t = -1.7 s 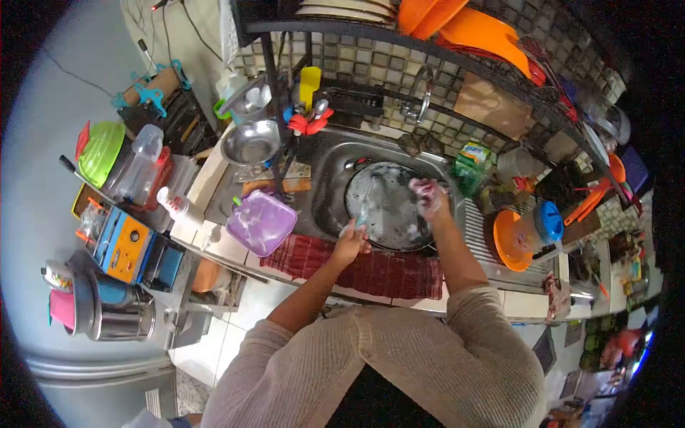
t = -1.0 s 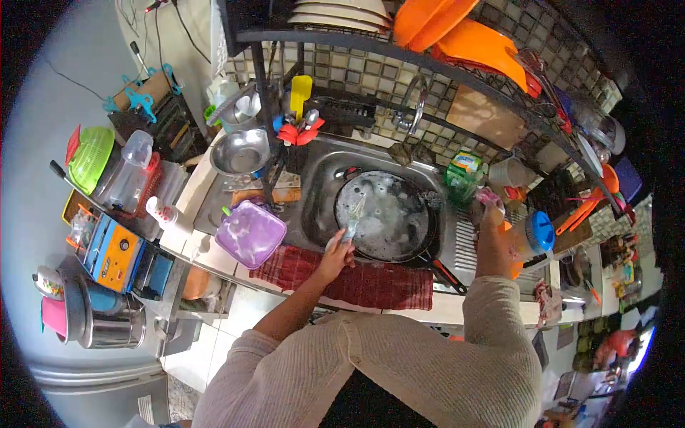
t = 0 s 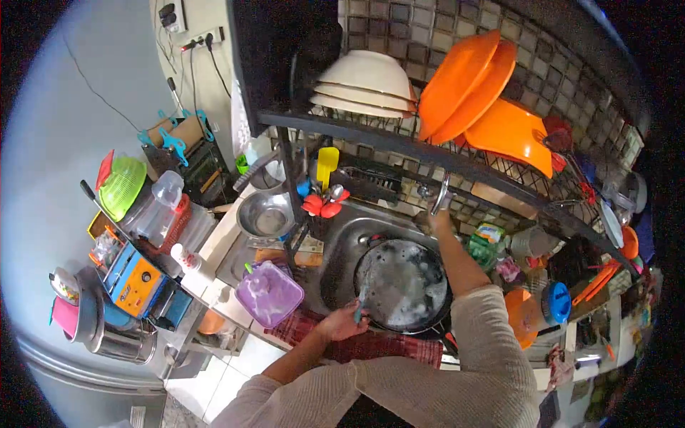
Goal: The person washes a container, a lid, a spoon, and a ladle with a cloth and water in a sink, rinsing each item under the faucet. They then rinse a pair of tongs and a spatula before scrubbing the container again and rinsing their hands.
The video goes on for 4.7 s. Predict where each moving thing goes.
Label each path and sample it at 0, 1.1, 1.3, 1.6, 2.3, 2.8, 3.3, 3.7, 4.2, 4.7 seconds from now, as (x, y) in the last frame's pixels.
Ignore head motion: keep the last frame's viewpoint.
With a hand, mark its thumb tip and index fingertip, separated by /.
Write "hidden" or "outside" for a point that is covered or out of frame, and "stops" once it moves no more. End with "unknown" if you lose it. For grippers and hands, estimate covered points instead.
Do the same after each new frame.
knife with teal handle: (362, 300) (359, 301) (359, 300) (361, 300) (362, 297) (363, 294) (361, 300) (359, 299) (375, 282) (415, 242)
left hand: (357, 304)/(361, 303) (356, 305)/(363, 301) (356, 304)/(363, 301) (358, 307)/(365, 300) (359, 305)/(368, 298) (359, 306)/(369, 299) (359, 309)/(368, 300) (357, 309)/(365, 301) (377, 284)/(381, 289) (421, 251)/(424, 245)
right hand: (430, 203)/(431, 201) (398, 233)/(399, 231) (396, 227)/(395, 226) (398, 228)/(394, 228) (392, 221)/(404, 228) (399, 234)/(395, 229) (407, 226)/(416, 236) (402, 234)/(407, 240) (405, 223)/(406, 233) (419, 230)/(417, 233)

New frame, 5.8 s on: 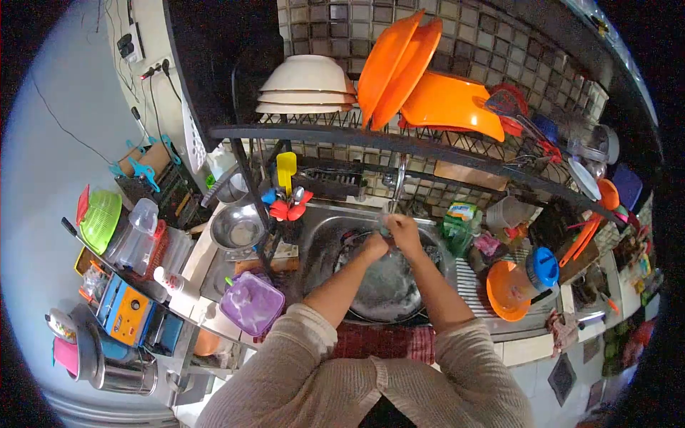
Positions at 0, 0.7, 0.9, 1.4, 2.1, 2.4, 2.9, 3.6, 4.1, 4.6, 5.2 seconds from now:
knife with teal handle: (386, 226) (389, 226) (400, 227) (385, 225) (391, 232) (386, 239) (385, 238) (391, 230) (395, 223) (385, 236) (376, 257)
left hand: (393, 243)/(387, 245) (390, 220)/(393, 220) (400, 223)/(394, 227) (381, 221)/(382, 218) (390, 225)/(394, 228) (382, 229)/(382, 233) (389, 232)/(387, 230) (376, 216)/(384, 222) (400, 224)/(399, 224) (386, 221)/(384, 220) (363, 224)/(369, 227)
right hand: (387, 218)/(385, 220) (396, 223)/(386, 222) (400, 230)/(388, 228) (386, 219)/(376, 224) (398, 229)/(392, 226) (385, 244)/(385, 232) (389, 244)/(392, 232) (385, 215)/(375, 226) (395, 228)/(387, 225) (389, 236)/(382, 233) (377, 224)/(380, 230)

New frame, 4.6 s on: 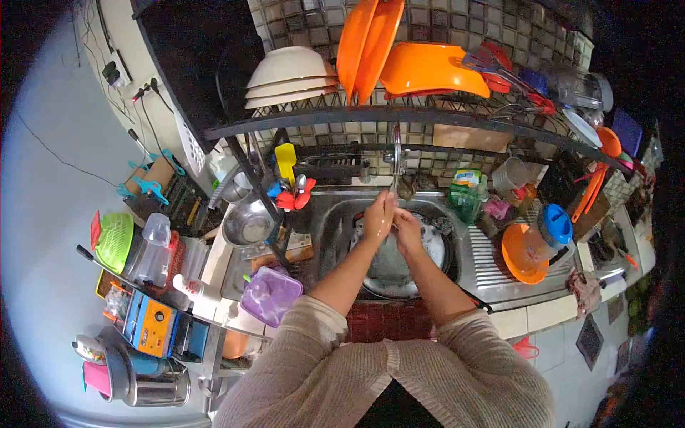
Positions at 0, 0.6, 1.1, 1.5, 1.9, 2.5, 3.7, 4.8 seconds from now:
knife with teal handle: (392, 211) (386, 233) (389, 236) (390, 239) (392, 241) (390, 241) (388, 251) (385, 230)
left hand: (390, 196)/(389, 196) (370, 203)/(376, 205) (390, 205)/(396, 206) (388, 212)/(394, 212) (383, 217)/(388, 217) (385, 218)/(388, 218) (388, 224)/(392, 223) (379, 201)/(378, 199)
right hand: (396, 211)/(389, 208) (382, 200)/(386, 206) (380, 189)/(377, 191) (392, 204)/(388, 200) (421, 166)/(414, 163) (427, 167)/(422, 166) (416, 183)/(410, 181) (391, 223)/(385, 222)

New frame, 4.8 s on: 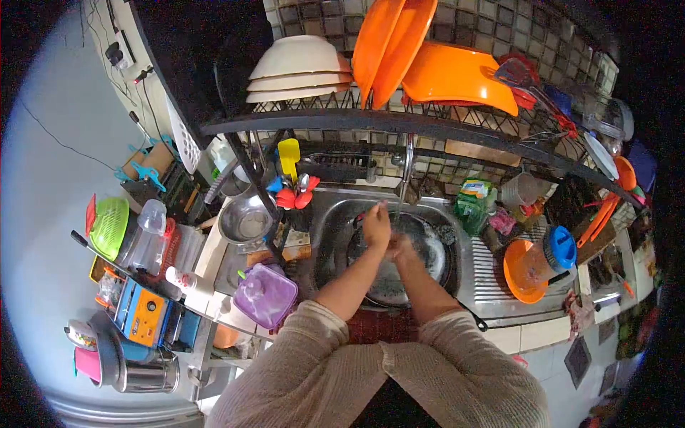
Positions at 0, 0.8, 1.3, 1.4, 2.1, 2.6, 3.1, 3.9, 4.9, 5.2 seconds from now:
knife with teal handle: (387, 235) hidden hidden hidden (380, 254) (388, 248) (398, 241) (373, 234) (596, 303) (634, 258)
left hand: (384, 206)/(383, 203) (366, 216)/(368, 211) (381, 218)/(384, 217) (378, 220)/(382, 219) (383, 223)/(384, 221) (387, 214)/(392, 218) (394, 206)/(399, 208) (355, 227)/(360, 225) (470, 297)/(464, 285) (489, 312)/(484, 305)
right hand: (394, 228)/(388, 227) (398, 217)/(392, 214) (405, 205)/(396, 203) (406, 201)/(397, 198) (412, 194)/(407, 190) (392, 202)/(390, 207) (393, 197)/(394, 200) (389, 247)/(385, 248) (594, 301)/(592, 297) (638, 250)/(636, 248)

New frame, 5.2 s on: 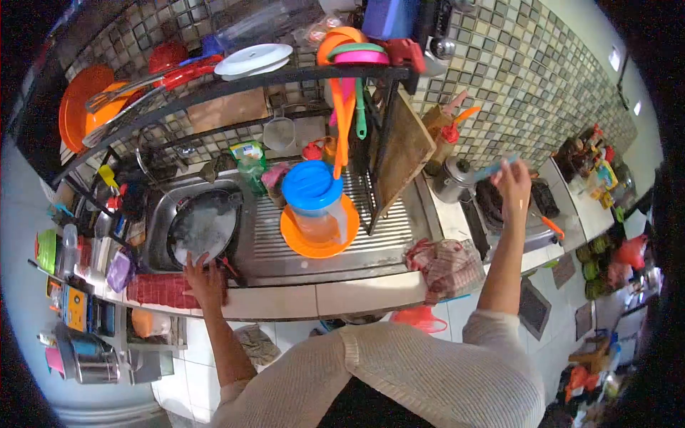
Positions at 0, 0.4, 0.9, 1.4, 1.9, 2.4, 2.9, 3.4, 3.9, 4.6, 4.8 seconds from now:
knife with teal handle: (484, 172) (476, 110) (471, 100) (471, 103) (468, 106) (456, 109) (447, 115) hidden hidden hidden hidden
left hand: (212, 264)/(206, 258) (253, 311)/(246, 303) (262, 312)/(254, 305) (269, 298)/(261, 289) (263, 306)/(255, 297) (264, 301)/(255, 293) (239, 319)/(231, 311) (179, 331)/(179, 326) (122, 313)/(128, 310) (95, 284)/(99, 284) (95, 270)/(100, 268)
right hand: (502, 161)/(500, 160) (491, 103)/(493, 104) (479, 93)/(482, 93) (481, 96)/(482, 96) (482, 97)/(481, 99) (460, 101)/(463, 94) (473, 165)/(478, 157) (228, 305)/(222, 300) (167, 267)/(165, 264) (207, 153)/(210, 156) (210, 146)/(208, 151)

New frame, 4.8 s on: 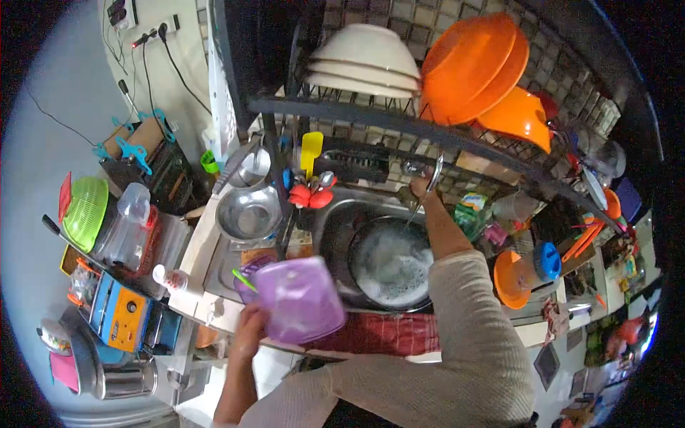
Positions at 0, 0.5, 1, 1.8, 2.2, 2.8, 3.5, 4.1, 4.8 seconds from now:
purple square lid: (299, 300) (390, 242) (418, 241) (407, 250) (418, 245) (381, 221) (419, 243) (374, 242) (407, 233)
left hand: (264, 310)/(270, 303) (372, 240)/(373, 238) (396, 227)/(403, 228) (390, 228)/(387, 227) (444, 249)/(442, 227) (365, 218)/(364, 219) (399, 228)/(390, 230) (348, 240)/(351, 247) (377, 230)/(384, 231)
right hand: (421, 172)/(414, 174) (407, 222)/(403, 221) (439, 246)/(441, 236) (429, 269)/(427, 259) (430, 267)/(429, 257) (413, 227)/(406, 226) (438, 260)/(438, 248) (405, 241)/(400, 240) (431, 250)/(436, 235)

